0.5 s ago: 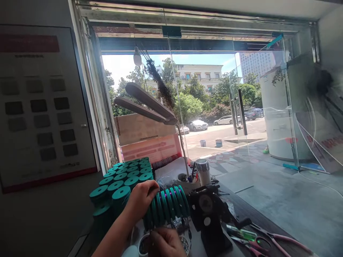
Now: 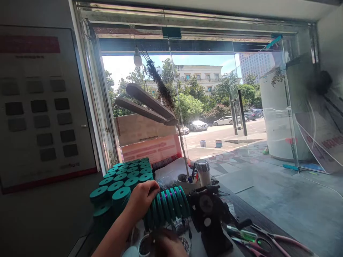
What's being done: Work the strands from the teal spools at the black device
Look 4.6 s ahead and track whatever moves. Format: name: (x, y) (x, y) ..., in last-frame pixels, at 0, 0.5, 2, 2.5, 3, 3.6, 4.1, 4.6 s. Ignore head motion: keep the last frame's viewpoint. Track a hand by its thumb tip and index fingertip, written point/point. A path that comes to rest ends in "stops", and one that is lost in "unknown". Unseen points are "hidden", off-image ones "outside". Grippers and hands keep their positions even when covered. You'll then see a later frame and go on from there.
left hand: (159, 189)/(160, 195) (161, 189)/(159, 193) (172, 180)/(173, 188) (173, 182)/(174, 190) (174, 183)/(174, 190) (181, 188)/(175, 191) stops

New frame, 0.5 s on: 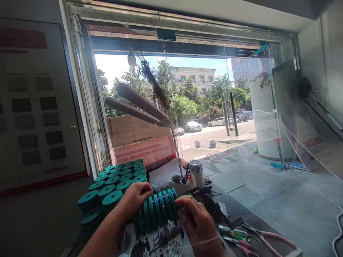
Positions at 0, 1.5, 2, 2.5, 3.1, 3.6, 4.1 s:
left hand: (154, 192)/(152, 197) (165, 183)/(166, 191) (166, 185)/(167, 193) (167, 186)/(167, 193) (174, 191)/(169, 194) stops

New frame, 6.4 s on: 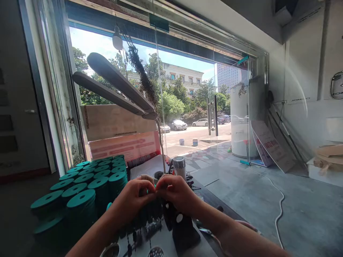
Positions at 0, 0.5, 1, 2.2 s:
left hand: (159, 195)/(155, 198) (159, 193)/(158, 187) (158, 193)/(157, 187) (157, 187)/(159, 186)
right hand: (156, 192)/(155, 193) (154, 204)/(154, 204) (155, 202)/(155, 209) (159, 203)/(158, 207)

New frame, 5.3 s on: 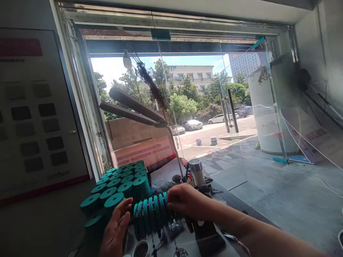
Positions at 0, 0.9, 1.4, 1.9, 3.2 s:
left hand: (125, 214)/(130, 205) (146, 207)/(152, 199) (147, 205)/(153, 197) (147, 205)/(153, 199) (148, 198)/(155, 206)
right hand: (171, 209)/(170, 210) outside unknown

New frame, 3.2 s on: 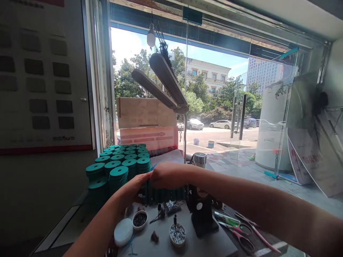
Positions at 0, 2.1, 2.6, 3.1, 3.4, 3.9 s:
left hand: (158, 171)/(160, 181) (156, 172)/(158, 173) (155, 171)/(157, 174) (155, 172)/(157, 172) (158, 174)/(156, 175) (158, 172)/(156, 178)

